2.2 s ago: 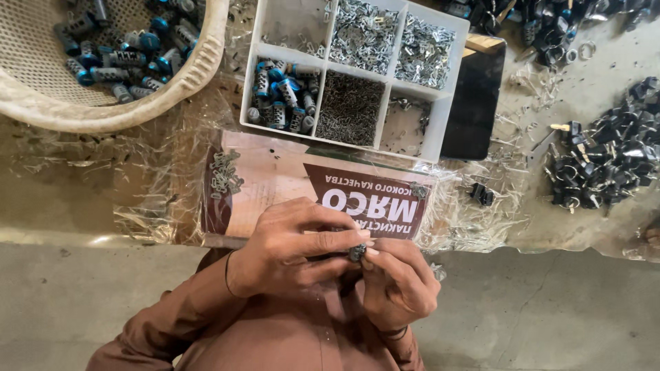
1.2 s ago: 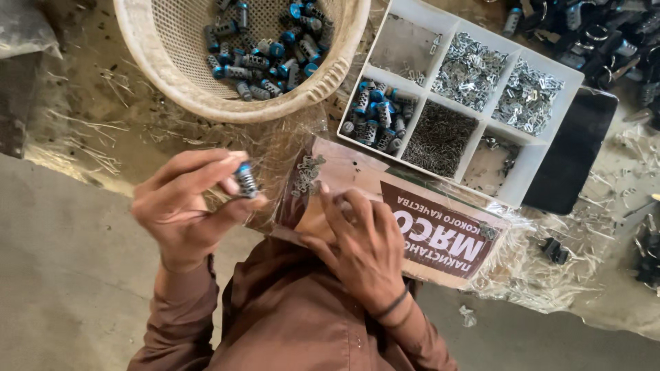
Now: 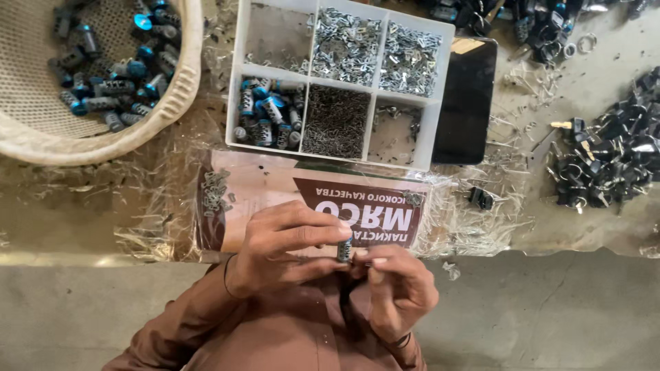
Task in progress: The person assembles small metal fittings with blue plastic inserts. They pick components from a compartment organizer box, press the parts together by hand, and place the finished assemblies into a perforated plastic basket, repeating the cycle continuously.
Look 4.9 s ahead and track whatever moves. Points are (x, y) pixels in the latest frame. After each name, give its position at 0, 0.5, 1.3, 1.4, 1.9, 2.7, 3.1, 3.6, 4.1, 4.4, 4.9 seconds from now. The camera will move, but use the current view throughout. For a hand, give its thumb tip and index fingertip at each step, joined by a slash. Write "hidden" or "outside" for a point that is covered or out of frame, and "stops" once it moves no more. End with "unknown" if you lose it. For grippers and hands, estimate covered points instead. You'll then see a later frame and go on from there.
grey lock cylinder with blue cap: (344, 248) (349, 256) (367, 237) (365, 236) (354, 238) (350, 247) (344, 241) (344, 232) hidden hidden hidden
black-headed keys on a ring: (481, 198) (481, 198) (478, 203) (479, 209) (394, 243) (374, 247) (370, 241) (365, 234) hidden hidden hidden
left hand: (337, 266)/(344, 232) (342, 269)/(347, 236) (355, 241)/(366, 227) (356, 240)/(365, 226) (351, 238)/(357, 229) (348, 245)/(353, 235) (341, 249)/(345, 229) (330, 241)/(335, 222) (230, 226)/(270, 197) (252, 209)/(288, 190) (274, 208)/(298, 186)
right hand: (373, 264)/(377, 257) (363, 266)/(365, 248) (469, 210)/(485, 201) (467, 210)/(482, 202) (386, 253)/(404, 241) (366, 252)/(382, 242) (365, 247)/(374, 233) (363, 237)/(365, 226) (436, 175)/(449, 134) (489, 171)/(509, 137) (566, 133)/(593, 116)

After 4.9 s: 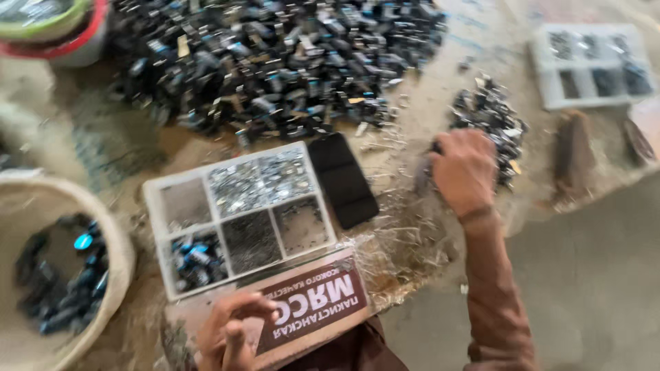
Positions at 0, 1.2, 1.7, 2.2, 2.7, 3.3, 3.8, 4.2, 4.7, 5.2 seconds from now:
grey lock cylinder with blue cap: hidden hidden (298, 284) (236, 243) (241, 246) (240, 246) (242, 248) (230, 249) stops
left hand: (235, 330)/(256, 298) (277, 313)/(275, 291) (291, 295)/(287, 266) (248, 253)/(225, 226) (251, 258)/(231, 232) (250, 260)/(226, 235) (249, 261)/(234, 235) (242, 253)/(218, 236) stops
right hand: (432, 158)/(438, 142) (360, 290)/(366, 270) (316, 282)/(313, 268) (257, 222)/(254, 214) (262, 233)/(254, 224) (259, 239)/(255, 234) (264, 244)/(262, 236) (259, 234)/(255, 224) (254, 230)/(252, 223) (257, 238)/(257, 233)

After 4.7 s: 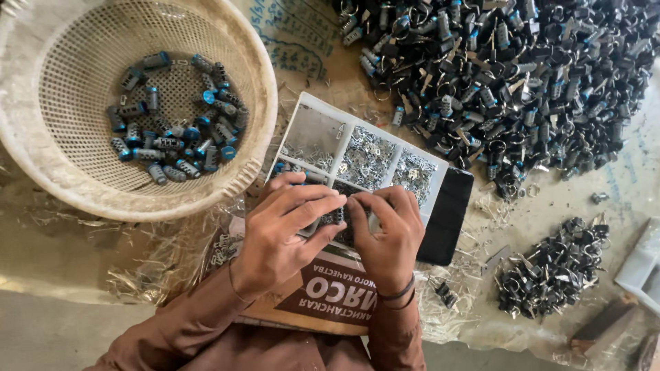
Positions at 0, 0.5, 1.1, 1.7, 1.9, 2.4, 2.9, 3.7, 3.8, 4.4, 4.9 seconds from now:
grey lock cylinder with blue cap: (336, 214) (338, 215) (338, 224) (338, 216) (340, 218) (339, 221) (344, 228) (348, 224) (347, 226) (349, 228) hidden
left hand: (337, 223)/(339, 198) (338, 225)/(341, 200) (335, 228)/(347, 210) (334, 223)/(343, 198) (331, 225)/(345, 201) (325, 229)/(347, 206) (334, 236)/(347, 214) (345, 236)/(347, 209) (346, 236)/(347, 210) (348, 239)/(353, 212) (350, 240)/(356, 214)
right hand: (348, 203)/(353, 197) (352, 215)/(354, 211) (347, 223)/(355, 214) (350, 217)/(352, 207) (351, 224)/(352, 215) (346, 224)/(349, 215) (352, 233)/(356, 226) (361, 219)/(359, 216) (361, 219)/(360, 216) (369, 219)/(368, 215) (357, 224)/(363, 221)

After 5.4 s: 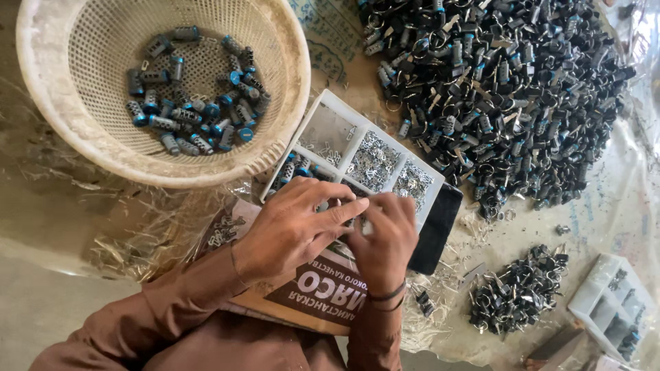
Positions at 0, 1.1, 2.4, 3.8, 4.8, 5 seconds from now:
left hand: (345, 233)/(365, 203) (346, 231)/(358, 205) (341, 231)/(359, 208) (335, 230)/(355, 210) (318, 235)/(346, 218) (323, 232)/(346, 219)
right hand: (351, 216)/(360, 207) (367, 220)/(376, 215) (364, 218)/(375, 215) (346, 224)/(360, 212) (331, 230)/(344, 217) (333, 231)/(344, 219)

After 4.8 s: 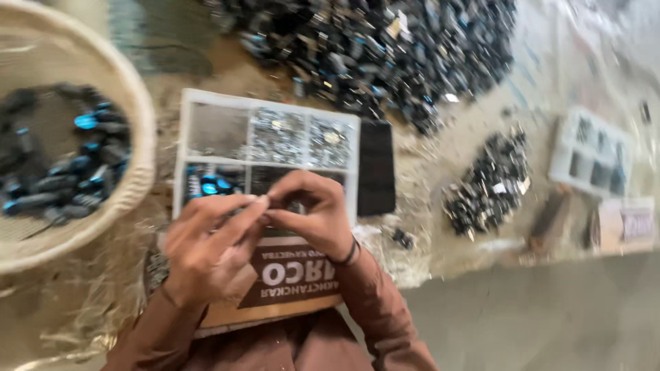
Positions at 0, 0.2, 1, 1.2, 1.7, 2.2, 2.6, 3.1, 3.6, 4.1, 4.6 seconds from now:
grey lock cylinder with blue cap: hidden hidden hidden hidden (260, 278) (298, 303) (299, 305) (302, 311) (305, 311) (304, 310) (312, 315)
left hand: (252, 227)/(261, 200) (257, 222)/(264, 201) (274, 225)/(265, 200) (280, 240)/(274, 214) (266, 288)/(258, 264) (293, 314)/(302, 289) (293, 317)/(301, 290) (297, 322)/(305, 295) (297, 323)/(308, 295) (299, 322)/(308, 296) (302, 326)/(311, 300)
right hand: (270, 215)/(275, 197) (269, 216)/(274, 201) (296, 217)/(300, 181) (297, 228)/(304, 200) (319, 291)/(353, 261) (299, 321)/(350, 270) (299, 322)/(351, 260) (300, 320)/(340, 278) (299, 325)/(344, 278) (326, 319)/(332, 313) (317, 315)/(330, 316)

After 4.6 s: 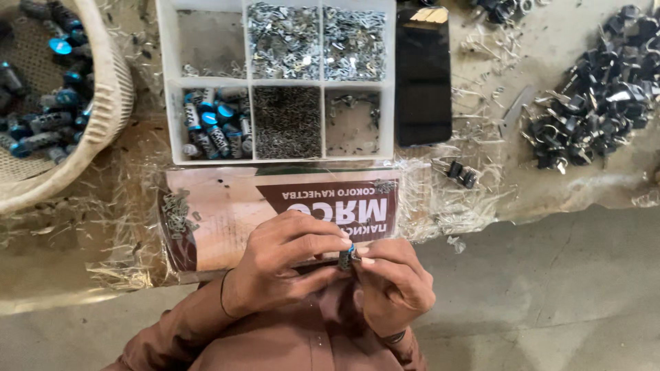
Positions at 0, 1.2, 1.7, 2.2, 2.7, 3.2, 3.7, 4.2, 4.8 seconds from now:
grey lock cylinder with blue cap: (346, 258) (335, 247) (341, 255) (342, 254) (339, 251) (283, 230) (289, 233) (285, 232) (284, 229)
left hand: (336, 269)/(343, 242) (332, 261)/(331, 234) (337, 268)/(337, 240) (332, 270)/(334, 238) (327, 268)/(332, 239) (292, 243)/(276, 214) (289, 244)/(275, 219) (290, 245)/(275, 219) (289, 238)/(272, 213)
right hand: (355, 258)/(368, 259) (348, 266)/(352, 254) (377, 235)/(381, 230) (354, 250)/(359, 249) (350, 253)/(357, 240) (319, 106)/(321, 84) (291, 50)/(295, 26) (279, 48)/(283, 20) (296, 54)/(296, 39)

